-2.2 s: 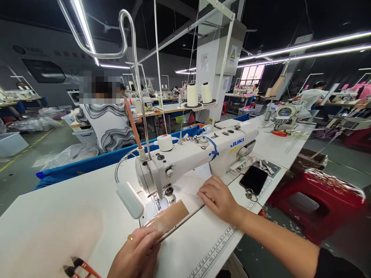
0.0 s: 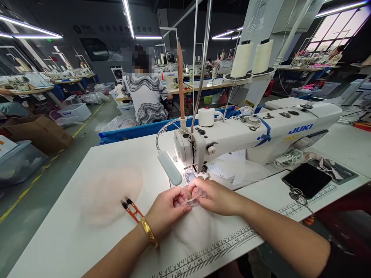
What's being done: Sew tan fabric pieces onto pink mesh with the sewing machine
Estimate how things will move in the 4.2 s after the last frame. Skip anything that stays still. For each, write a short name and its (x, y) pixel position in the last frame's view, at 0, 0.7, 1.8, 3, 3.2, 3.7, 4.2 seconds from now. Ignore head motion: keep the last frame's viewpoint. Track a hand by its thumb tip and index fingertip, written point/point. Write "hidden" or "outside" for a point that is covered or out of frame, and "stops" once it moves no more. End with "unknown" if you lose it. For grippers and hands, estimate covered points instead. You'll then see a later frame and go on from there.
sheer pale pink mesh piece: (194, 219) (191, 221) (192, 227) (192, 220) stops
left hand: (192, 207)/(187, 204) (190, 205)/(187, 203) (198, 206)/(186, 213) (193, 197)/(186, 199) (194, 199)/(185, 201) (193, 197)/(185, 201) (194, 197)/(188, 195)
right hand: (199, 200)/(189, 193) (196, 213)/(185, 198) (195, 215)/(194, 205) (192, 195)/(195, 198) stops

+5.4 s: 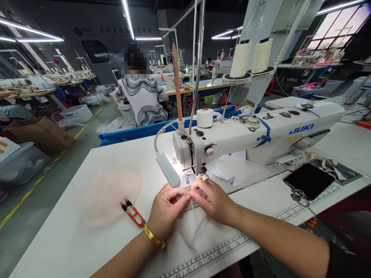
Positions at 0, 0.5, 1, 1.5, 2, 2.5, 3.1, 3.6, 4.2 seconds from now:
sheer pale pink mesh piece: (194, 221) (195, 226) (200, 226) (199, 217) (198, 208) (197, 205) (194, 195) (192, 187) (195, 199)
left hand: (191, 195)/(191, 198) (195, 198)/(190, 209) (187, 198)/(185, 202) (189, 199)/(194, 200) (190, 199)/(192, 191) (191, 198)/(191, 187) (182, 201)/(187, 209) (188, 191)/(189, 195) (191, 206)/(197, 209)
right hand: (193, 191)/(195, 196) (195, 199)/(195, 194) (196, 193)/(193, 192) (197, 190)/(193, 194) (201, 187)/(192, 189) (201, 184)/(193, 187) (199, 203)/(204, 206) (198, 181)/(203, 191) (199, 208)/(206, 207)

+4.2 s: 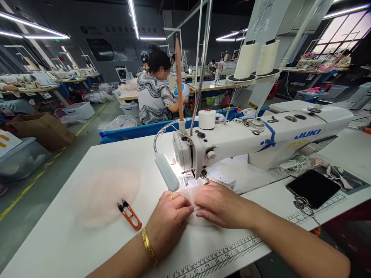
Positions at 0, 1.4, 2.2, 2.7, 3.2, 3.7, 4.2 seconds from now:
sheer pale pink mesh piece: (194, 203) (191, 199) (189, 197) (189, 194) (187, 190) (188, 199) (193, 206)
left hand: (189, 210)/(195, 214) (185, 204)/(192, 209) (181, 198)/(190, 204) (181, 193)/(186, 199) (180, 190)/(183, 192) (187, 210)/(182, 211) (186, 204)/(189, 208)
right hand: (197, 213)/(205, 212) (195, 222)/(200, 212) (195, 209)/(197, 207) (193, 202)/(197, 203) (194, 197)/(194, 196) (198, 200)/(193, 203) (202, 200)/(200, 205)

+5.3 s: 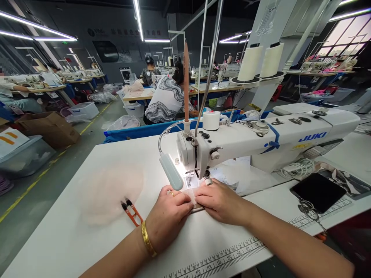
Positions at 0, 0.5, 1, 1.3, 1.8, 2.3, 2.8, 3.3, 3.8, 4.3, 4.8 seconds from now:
sheer pale pink mesh piece: (194, 201) (193, 198) (191, 193) (185, 209) (184, 214) (192, 211) (196, 217) stops
left hand: (188, 206)/(194, 212) (184, 193)/(190, 196) (184, 193)/(184, 186) (179, 206)/(177, 213) (179, 194)/(179, 203) (187, 203)/(187, 196) (185, 197)/(195, 194) stops
right hand: (205, 201)/(204, 207) (205, 194)/(195, 194) (204, 190)/(194, 190) (192, 212)/(181, 211) (199, 244)/(194, 250) (195, 198)/(196, 201) (196, 199)/(200, 205) stops

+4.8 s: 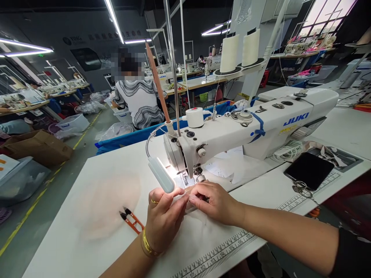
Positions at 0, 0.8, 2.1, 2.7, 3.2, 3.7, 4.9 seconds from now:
sheer pale pink mesh piece: (194, 218) (194, 218) (193, 218) (194, 219) (194, 219) (194, 220) (216, 249)
left hand: (181, 197)/(190, 196) (182, 196)/(189, 193) (181, 196)/(187, 199) (182, 196)/(190, 192) (181, 196)/(189, 196) (183, 196)/(189, 197) (203, 219)/(199, 227)
right hand: (192, 197)/(197, 204) (192, 198)/(200, 204) (192, 199)/(195, 202) (195, 198)/(199, 206) (193, 199)/(198, 206) (194, 199)/(191, 200) (207, 215)/(210, 216)

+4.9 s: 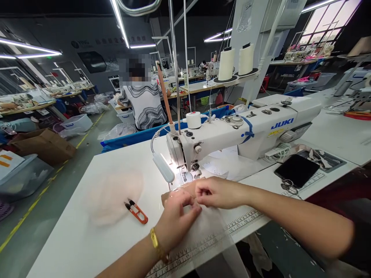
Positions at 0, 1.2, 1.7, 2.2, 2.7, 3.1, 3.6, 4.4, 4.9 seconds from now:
sheer pale pink mesh piece: (209, 232) (196, 205) (196, 203) (196, 202) (189, 180) (189, 184) (190, 191) (188, 190) (187, 187)
left hand: (198, 207)/(194, 214) (188, 196)/(189, 188) (189, 194)/(188, 187) (187, 193)/(189, 187) (183, 191)/(186, 188) (183, 185)/(186, 189) (184, 194)/(188, 200) (180, 189)/(187, 191) (180, 184)/(184, 188)
right hand: (202, 203)/(205, 204) (194, 185)/(192, 190) (195, 182)/(189, 185) (193, 189)/(195, 190) (194, 177)/(192, 181) (192, 182)/(193, 190) (194, 212)/(201, 200) (192, 200)/(196, 195) (191, 194)/(197, 191)

